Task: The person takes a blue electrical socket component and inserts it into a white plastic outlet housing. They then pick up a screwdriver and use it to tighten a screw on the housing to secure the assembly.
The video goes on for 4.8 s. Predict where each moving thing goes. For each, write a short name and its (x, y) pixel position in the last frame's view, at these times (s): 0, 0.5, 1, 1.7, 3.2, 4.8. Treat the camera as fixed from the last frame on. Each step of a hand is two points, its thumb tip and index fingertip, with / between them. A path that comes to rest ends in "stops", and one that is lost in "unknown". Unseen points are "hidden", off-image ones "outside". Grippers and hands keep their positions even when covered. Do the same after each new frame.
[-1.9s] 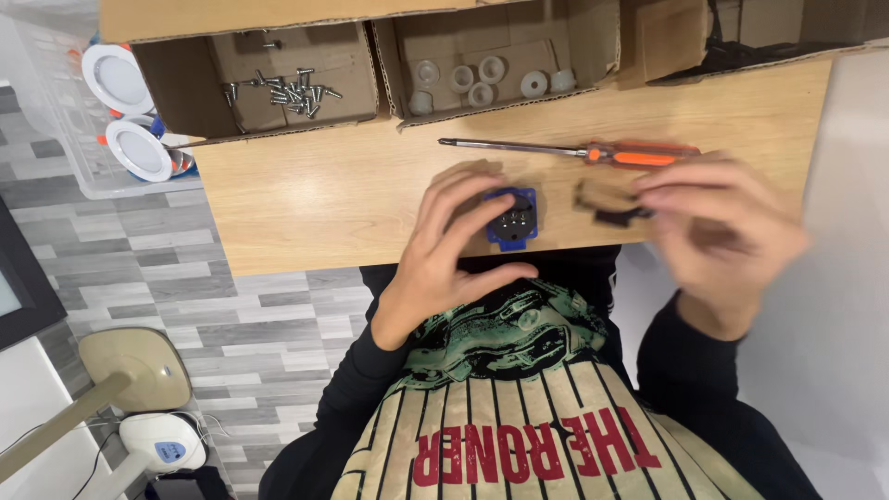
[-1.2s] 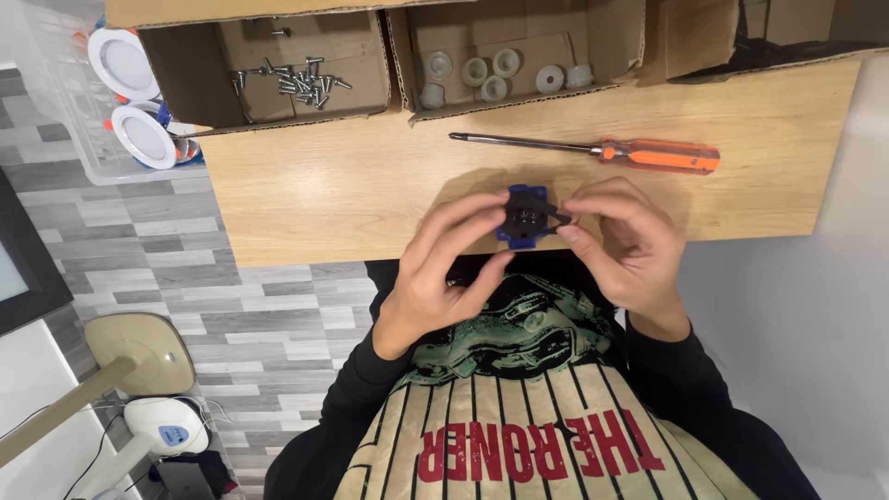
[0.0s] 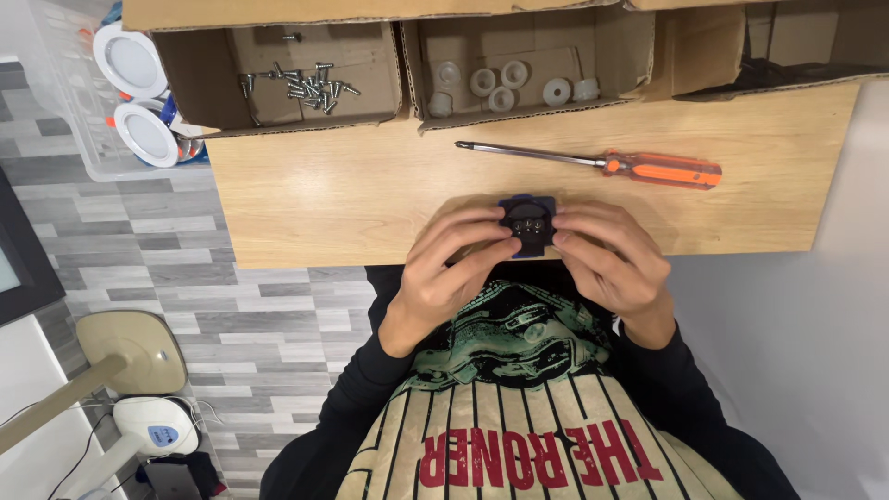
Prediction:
blue electrical socket: (526, 226) (527, 224) (526, 224) (528, 226) (526, 227) (486, 240)
black rubber gasket: (526, 225) (527, 223) (526, 222) (530, 226) (526, 227) (488, 240)
left hand: (514, 233)/(523, 243) (512, 235)/(522, 241) (526, 242)/(520, 219) (516, 242)/(514, 237) (533, 255)/(513, 215) (501, 269)/(468, 207)

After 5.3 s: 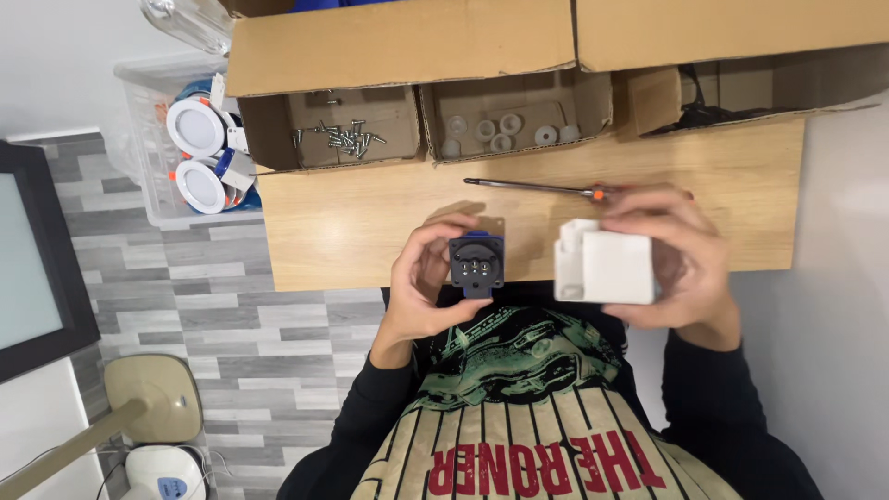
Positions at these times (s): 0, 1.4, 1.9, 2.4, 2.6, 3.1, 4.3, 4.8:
blue electrical socket: (476, 262) (472, 260) (484, 270) (492, 281) (497, 282) (495, 301) (505, 267) (526, 253)
black rubber gasket: (476, 264) (474, 260) (489, 270) (499, 282) (504, 283) (503, 302) hidden hidden
white plastic outlet housing: (604, 264) (536, 251) (527, 244) (524, 231) (524, 231) (524, 231) (529, 246) (539, 239)
left hand: (490, 300)/(462, 231) (482, 299)/(450, 214) (492, 307)/(467, 230) (499, 315)/(484, 256) (505, 317)/(492, 250) (488, 344)/(491, 267) (511, 295)/(495, 247) (529, 280)/(528, 239)
right hand: (606, 309)/(618, 225) (520, 278)/(527, 207) (533, 274)/(526, 247) (520, 256)/(516, 256) (518, 261)/(518, 259) (540, 250)/(534, 249) (514, 275)/(513, 218) (518, 271)/(516, 215)

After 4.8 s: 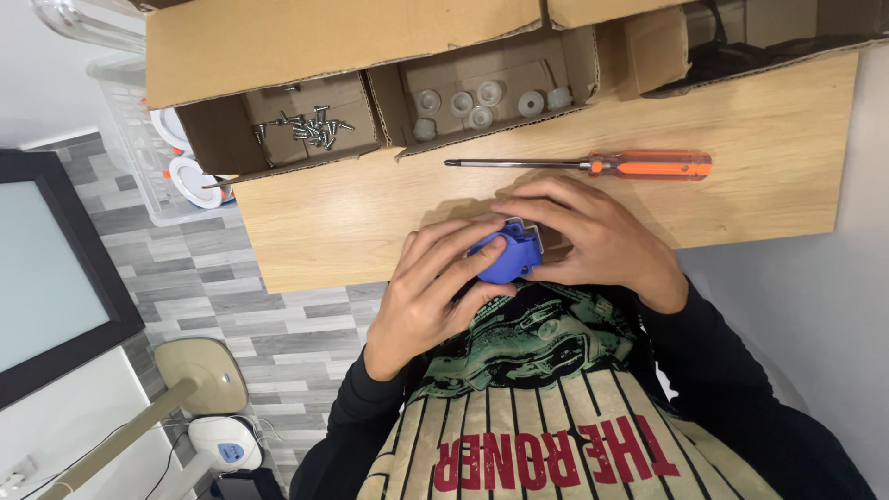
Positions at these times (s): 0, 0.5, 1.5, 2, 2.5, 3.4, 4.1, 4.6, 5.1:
blue electrical socket: (507, 256) (507, 247) (493, 254) (495, 262) (496, 262) (501, 258) (482, 259) (486, 272) (495, 291)
white plastic outlet housing: (522, 236) (523, 235) (491, 245) (491, 262) (493, 263) (497, 258) (480, 253) (490, 249) (496, 251)
white rubber grommet: (428, 100) (428, 100) (428, 100) hidden hidden (411, 85) (543, 224) (530, 242) (538, 246)
left hand: (513, 284)/(507, 241) (512, 276)/(508, 238) (516, 278)/(511, 245) (520, 279)/(502, 251) (522, 280)/(504, 249) (523, 273)/(508, 243) (504, 276)/(484, 247) (498, 281)/(490, 265) (504, 292)/(504, 295)
right hand: (506, 267)/(497, 209) (506, 263)/(495, 206) (518, 251)/(493, 215) (400, 122)/(426, 132) (456, 85)/(437, 92) (424, 95)/(414, 90) (543, 233)/(541, 216) (528, 250)/(526, 242) (534, 257)/(538, 238)

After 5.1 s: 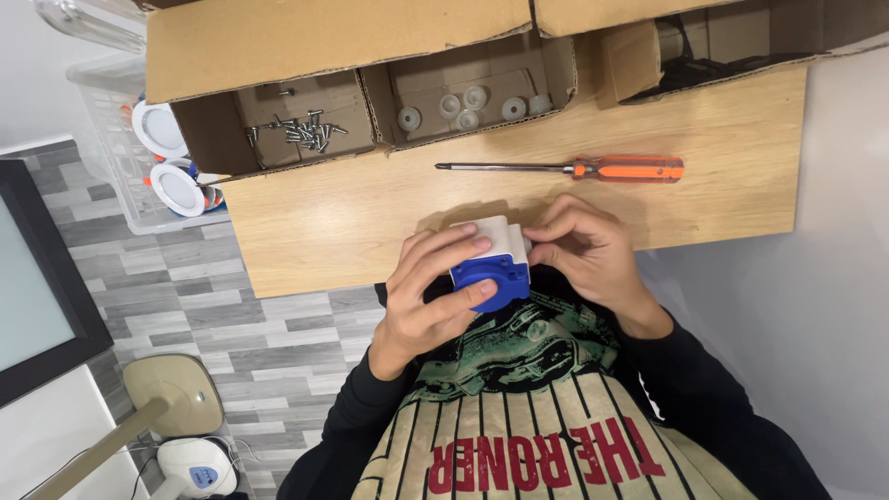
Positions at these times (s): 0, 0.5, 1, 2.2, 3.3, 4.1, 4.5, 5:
blue electrical socket: (490, 282) (490, 277) (477, 258) (484, 252) (483, 265) (483, 265) (487, 258) (492, 242)
white plastic outlet housing: (492, 243) (494, 240) (477, 256) (481, 252) (480, 265) (480, 265) (476, 261) (475, 246)
orange-handled screwdriver: (574, 168) (574, 168) (579, 181) (325, 122) (590, 181) (634, 190) (641, 195) (564, 219)
small metal screw: hidden hidden hidden hidden (377, 248) (445, 254) (503, 244) (487, 261)
left hand: (498, 285)/(499, 287) (496, 283)/(502, 278) (498, 271)/(475, 247) (511, 268)/(490, 233) (398, 247)/(388, 231) (457, 254)/(448, 252) (528, 292)/(481, 225) (522, 278)/(491, 211)
right hand: (525, 254)/(528, 236) (548, 235)/(553, 212) (624, 185)/(643, 174) (374, 140)/(360, 117) (765, 179)/(763, 99) (804, 207)/(715, 114) (765, 191)/(722, 99) (646, 219)/(639, 106)

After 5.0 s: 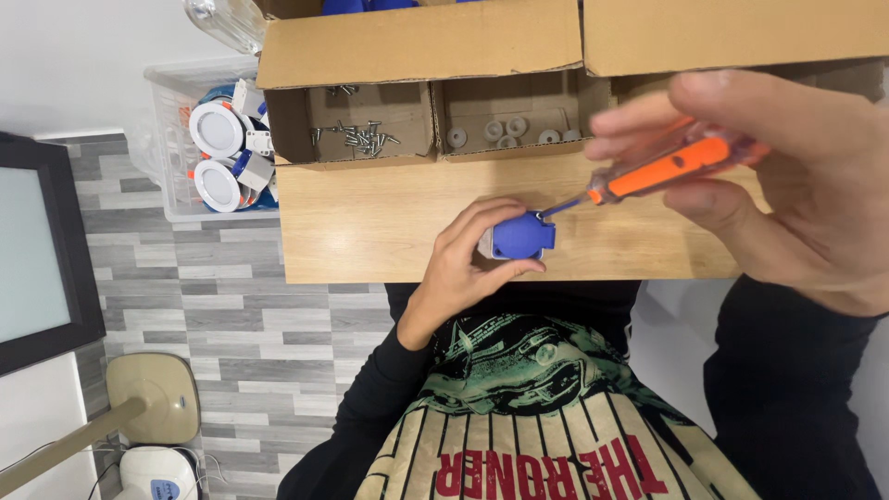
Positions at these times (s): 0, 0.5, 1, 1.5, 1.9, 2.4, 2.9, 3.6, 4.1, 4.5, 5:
blue electrical socket: (522, 236) (524, 212) (522, 211) (521, 211) (523, 211) (526, 210) (527, 210) (526, 211) (526, 211) (522, 211) (516, 223)
white plastic outlet housing: (506, 239) (508, 216) (504, 216) (504, 215) (506, 215) (509, 214) (509, 213) (509, 215) (508, 215) (506, 215) (497, 222)
orange-handled screwdriver: (606, 187) (601, 136) (592, 176) (577, 151) (602, 179) (590, 152) (607, 166) (685, 211) (593, 167) (649, 227) (624, 207)
small metal screw: (539, 215) (541, 185) (535, 175) (536, 173) (543, 171) (555, 169) (558, 169) hidden hidden hidden hidden
left hand: (544, 274)/(524, 209) (545, 248)/(525, 184) (541, 249)/(522, 185) (544, 248)/(524, 186) (543, 248)/(523, 185) (545, 248)/(526, 184) (545, 247)/(525, 183) (545, 247)/(525, 184) (538, 240)/(525, 185) (544, 247)/(526, 185) (540, 239)/(516, 197)
right hand: (673, 192)/(682, 82) (562, 175)/(622, 27) (656, 167)/(583, 156) (551, 194)/(567, 90) (642, 193)/(576, 155) (559, 219)/(572, 133) (655, 191)/(596, 119) (723, 167)/(599, 176) (542, 216)/(558, 116) (676, 208)/(586, 188) (541, 226)/(537, 150)

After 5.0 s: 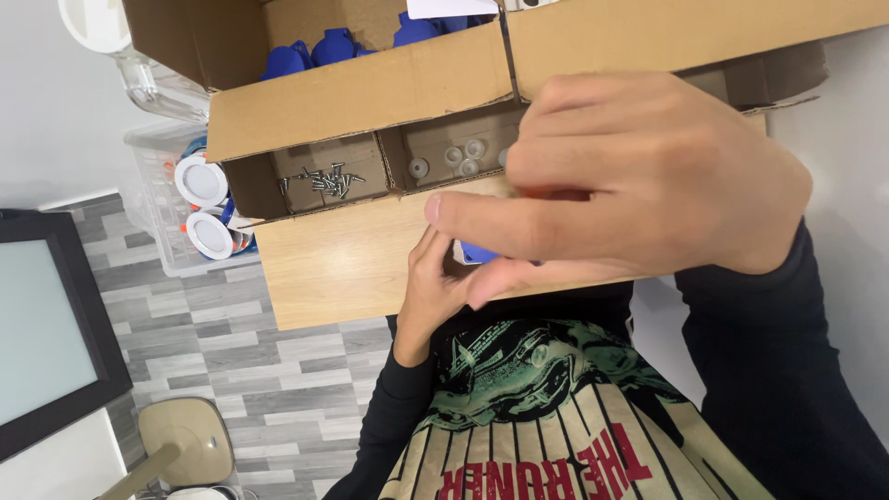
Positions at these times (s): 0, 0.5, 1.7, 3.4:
orange-handled screwdriver: (542, 254) (511, 239) (540, 177) hidden
right hand: (466, 283)/(443, 218) (518, 244)/(436, 210) (461, 257)/(454, 217) unknown

